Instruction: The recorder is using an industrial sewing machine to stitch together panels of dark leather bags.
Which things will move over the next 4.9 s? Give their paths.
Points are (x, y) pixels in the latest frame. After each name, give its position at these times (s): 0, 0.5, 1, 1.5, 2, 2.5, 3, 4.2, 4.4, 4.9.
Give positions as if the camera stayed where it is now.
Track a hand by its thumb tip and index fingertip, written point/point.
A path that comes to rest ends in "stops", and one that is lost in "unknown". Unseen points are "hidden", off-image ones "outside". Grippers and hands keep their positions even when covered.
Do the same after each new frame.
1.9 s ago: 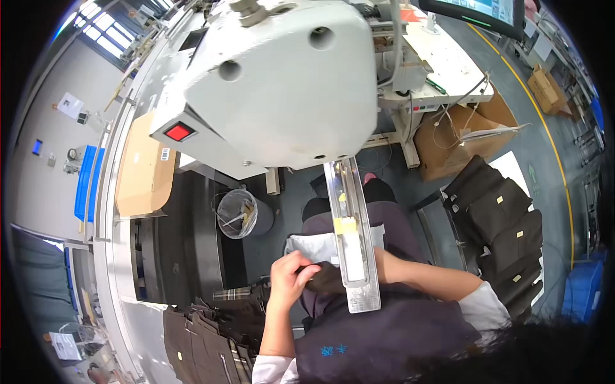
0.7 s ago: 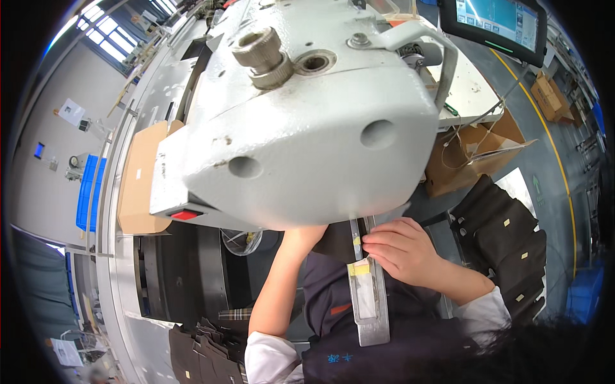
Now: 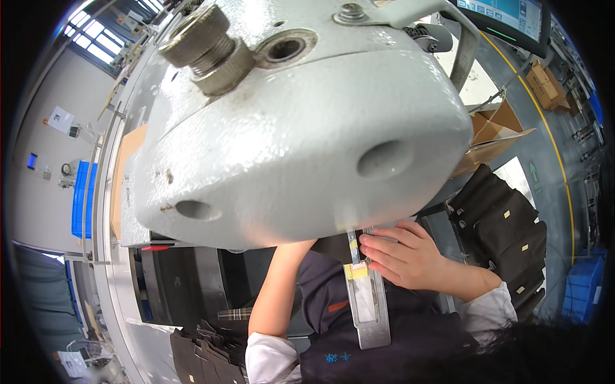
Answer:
dark brown bag panel with white lining: (336, 247) (342, 250) (341, 253) (389, 236) (378, 240) (380, 239) (375, 240) (375, 243) (375, 243) (371, 235)
left hand: (323, 201)/(320, 195) (319, 202)/(317, 197) (319, 204)/(318, 197) (344, 246)/(345, 237) (353, 259)/(365, 250) (348, 259)/(363, 248) (355, 255)/(362, 239) (356, 263)/(366, 250) (356, 261)/(365, 249) (351, 251)/(361, 238)
right hand: (374, 264)/(366, 247) (375, 262)/(368, 245) (375, 264)/(369, 248) (432, 227)/(434, 220) (375, 193)/(379, 183) (370, 190)/(377, 177) (369, 214)/(370, 203) (382, 216)/(377, 208) (376, 216)/(375, 207) (381, 227)/(378, 215)

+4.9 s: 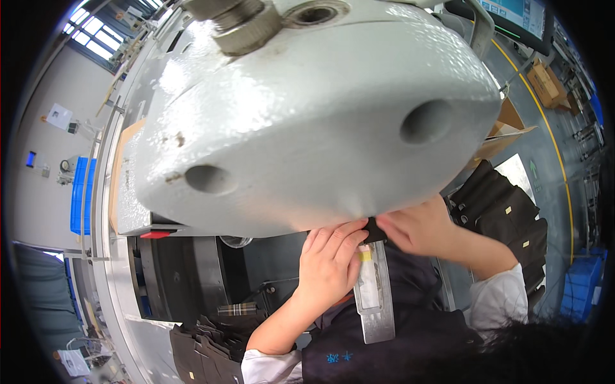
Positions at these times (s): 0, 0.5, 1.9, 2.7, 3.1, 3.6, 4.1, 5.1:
dark brown bag panel with white lining: (374, 229) (369, 219) hidden (348, 234) (354, 264) (294, 352) (276, 334) (516, 257)
green-handled thread snips: hidden hidden hidden (438, 219) (410, 246) (335, 295) (395, 278) (452, 93)
left hand: (353, 247)/(363, 233) (351, 252)/(361, 239) (340, 217)/(341, 207) (336, 271)/(336, 267) (354, 301)/(348, 301) (302, 375)/(289, 380) (261, 348)/(256, 348) (437, 253)/(443, 232)
right hand: (383, 222)/(380, 210) (381, 251)/(375, 238) (451, 90)/(450, 91) (428, 218)/(420, 216) (410, 241)/(406, 235) (346, 288)/(352, 262) (397, 284)/(399, 262) (517, 250)/(515, 246)

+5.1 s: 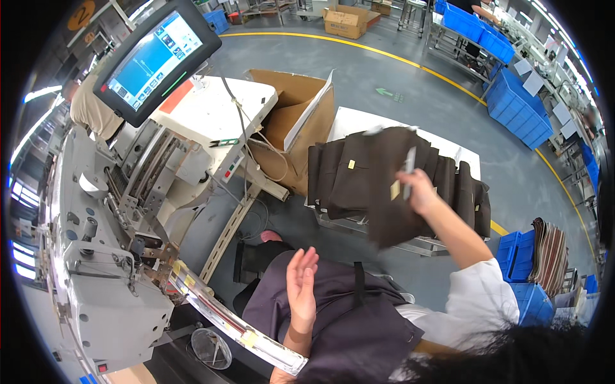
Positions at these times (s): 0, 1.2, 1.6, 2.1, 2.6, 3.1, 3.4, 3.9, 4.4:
dark brown bag panel with white lining: (396, 187) hidden (355, 177) stops
dark brown zippered bag panel with white lining: hidden outside (209, 336) (270, 324) (289, 335) (296, 318) (267, 294) (259, 294) (261, 297)
left hand: (308, 268)/(301, 248) outside (224, 354)/(227, 353) (300, 339)/(285, 337) (324, 349)/(318, 344) (284, 352)/(283, 357) (250, 320)/(253, 328) (258, 325)/(257, 331) (262, 324)/(253, 330)
right hand: (395, 179)/(394, 176) (295, 328)/(290, 334) (232, 315)/(222, 312) (324, 328)/(304, 329) (351, 337)/(347, 330) (252, 298)/(255, 293) (209, 276)/(212, 267) (209, 275)/(203, 264) (212, 271)/(208, 265)

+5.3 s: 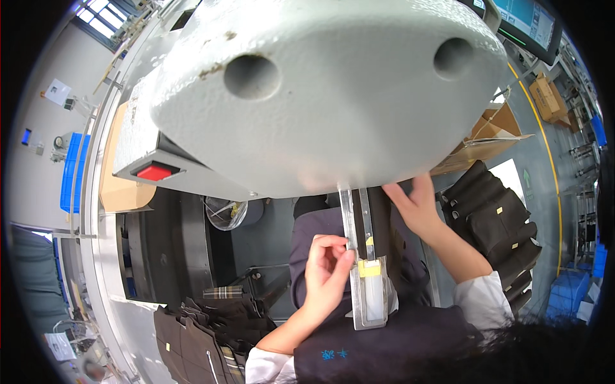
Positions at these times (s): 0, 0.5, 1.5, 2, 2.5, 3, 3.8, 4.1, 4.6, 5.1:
dark brown zippered bag panel with white lining: (384, 230) (385, 227) (364, 242) (331, 237) (361, 213) (363, 214) (353, 230) (353, 228) (353, 232) (357, 236)
left hand: (352, 255)/(344, 246) (343, 279)/(349, 265) (314, 282)/(320, 276) (306, 233)/(306, 228) (344, 182)/(340, 169) (346, 189)/(343, 180) (343, 184)/(344, 175) (331, 190)/(332, 181) (338, 211)/(349, 199) (346, 216)/(355, 200)
right hand: (390, 184)/(396, 173) (412, 220)/(410, 224) (375, 255)/(366, 259) (353, 277)/(348, 263) (369, 257)/(359, 244) (359, 266)/(354, 245) (362, 228)/(361, 214) (366, 227)/(363, 213) (365, 230)/(362, 216) (369, 247)/(365, 233)

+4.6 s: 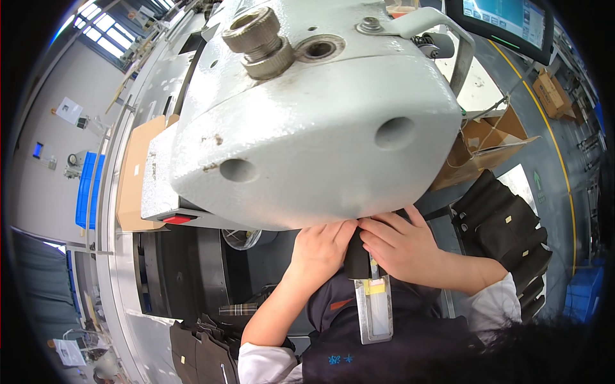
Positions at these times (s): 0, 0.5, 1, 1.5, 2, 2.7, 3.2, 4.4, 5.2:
dark brown zippered bag panel with white lining: (360, 252) (365, 254) (365, 254) (368, 240) (368, 234) (370, 239) (365, 232) hidden (355, 265)
left hand: (345, 232)/(355, 221) (353, 237)/(360, 222) (353, 234)/(360, 221) (359, 257)/(352, 244) (361, 256)/(361, 239) (361, 258)/(365, 236) (360, 245)/(361, 225) (345, 226)/(344, 219) (352, 313)/(346, 312)
right hand: (371, 250)/(368, 237) (376, 265)/(371, 252) (377, 260)/(370, 246) (388, 272)/(387, 263) (383, 270)/(378, 259) (382, 269)/(377, 256) (381, 242)/(375, 230) (412, 202)/(405, 189) (447, 156)/(446, 158)

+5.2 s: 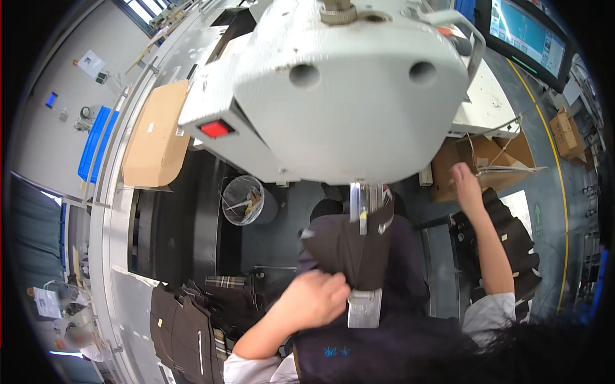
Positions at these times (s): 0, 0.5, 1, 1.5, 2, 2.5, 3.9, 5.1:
dark brown zippered bag panel with white lining: (351, 250) (330, 328) (239, 301) (378, 239) (410, 239) (414, 261) (296, 277) (344, 222)
green-handled thread snips: hidden (337, 266) (432, 189) (465, 102) (474, 116) (474, 116) (474, 116) hidden
left hand: (340, 298)/(335, 295) (270, 358)/(264, 361) (214, 327)/(206, 319) (347, 258)/(354, 248) (385, 264)/(383, 256) (380, 279)/(376, 253) (289, 284)/(286, 284) (335, 180)/(337, 175)
right hand: (454, 164)/(454, 166) (358, 250)/(368, 232) (431, 184)/(437, 176) (461, 111)/(460, 102) (431, 238)/(426, 242) (390, 260)/(396, 251) (402, 246)/(398, 244) (376, 247)/(371, 227)

